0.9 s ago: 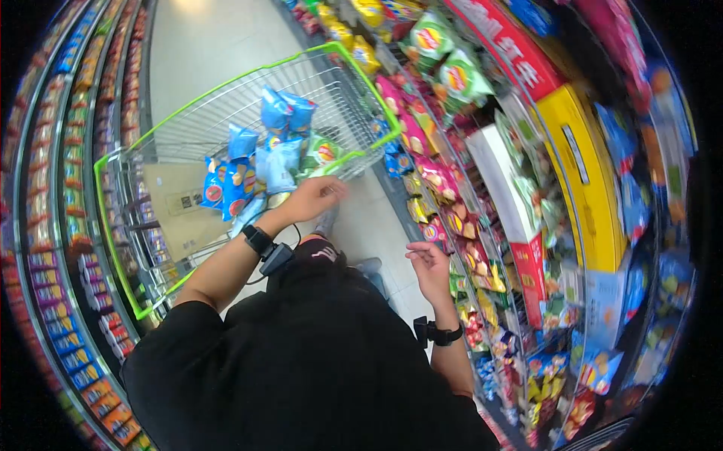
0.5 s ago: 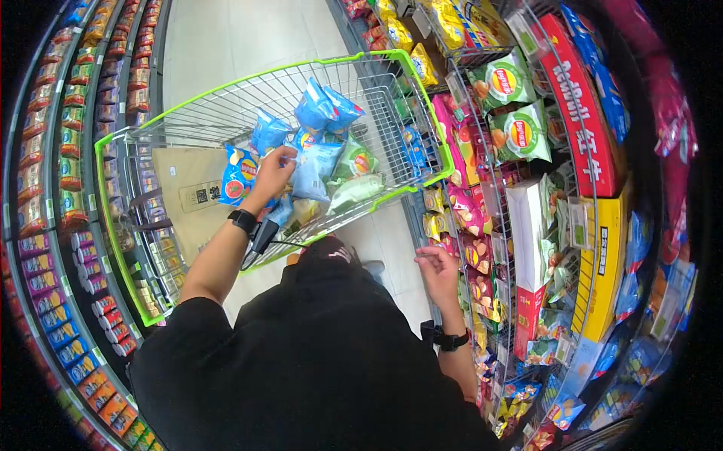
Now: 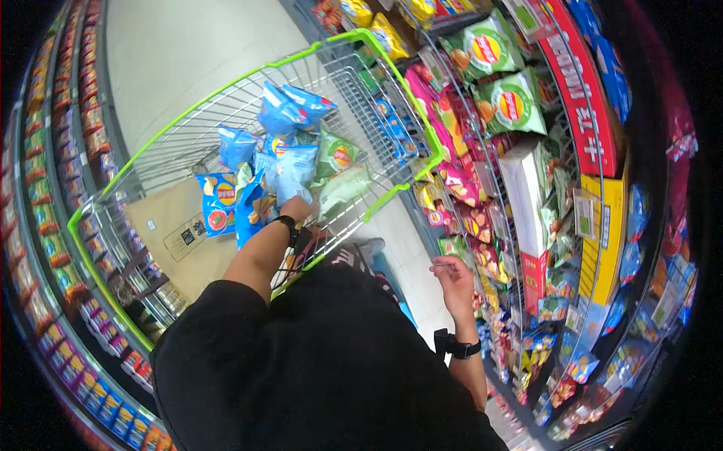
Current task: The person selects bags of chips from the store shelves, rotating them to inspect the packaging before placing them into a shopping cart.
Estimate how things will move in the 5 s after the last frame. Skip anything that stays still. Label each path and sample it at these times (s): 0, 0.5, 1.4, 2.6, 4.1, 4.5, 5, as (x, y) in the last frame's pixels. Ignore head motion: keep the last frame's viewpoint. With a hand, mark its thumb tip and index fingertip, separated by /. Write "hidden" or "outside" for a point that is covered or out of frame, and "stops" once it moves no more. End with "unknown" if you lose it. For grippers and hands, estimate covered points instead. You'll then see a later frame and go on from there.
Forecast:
light blue Lay's chip bag: (294, 173) (291, 160) (511, 334) (507, 309) (494, 290) (496, 292) (515, 303)
left hand: (317, 206)/(301, 209) (299, 180)/(296, 190) (490, 345)/(491, 345) (510, 306)/(527, 283) (512, 283)/(505, 282) (516, 284)/(506, 284) (523, 312)/(533, 291)
right hand: (437, 269)/(438, 260) (449, 284)/(449, 275) (518, 372)/(519, 341) (512, 323)/(516, 314) (511, 314)/(500, 299) (514, 317)/(505, 301) (515, 330)/(526, 316)

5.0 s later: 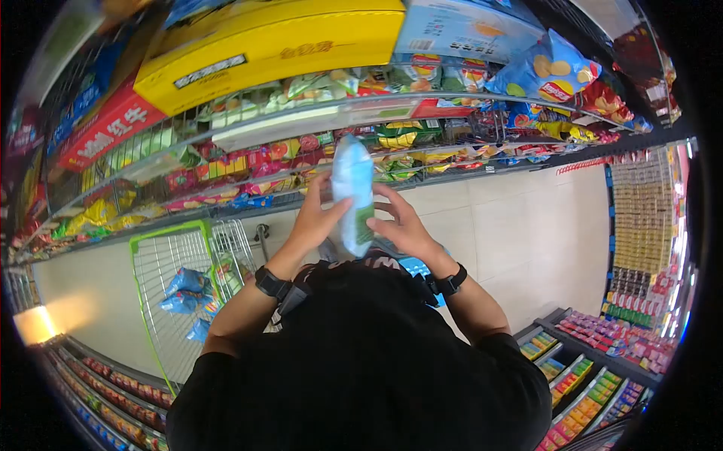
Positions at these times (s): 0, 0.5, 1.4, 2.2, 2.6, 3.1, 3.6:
light blue Lay's chip bag: (352, 194) (453, 157) (478, 129) (457, 130) stops
left hand: (350, 199)/(333, 168) (460, 164)/(450, 135) (467, 135)/(466, 120) (237, 259)/(239, 248) (210, 326)/(208, 319) (243, 297)/(236, 289) (237, 284)/(233, 281)
right hand: (369, 224)/(372, 188) (480, 164)/(482, 145) (502, 130)/(505, 119) (381, 431)/(336, 432) outside (203, 305)/(201, 303) (251, 293)/(247, 289)

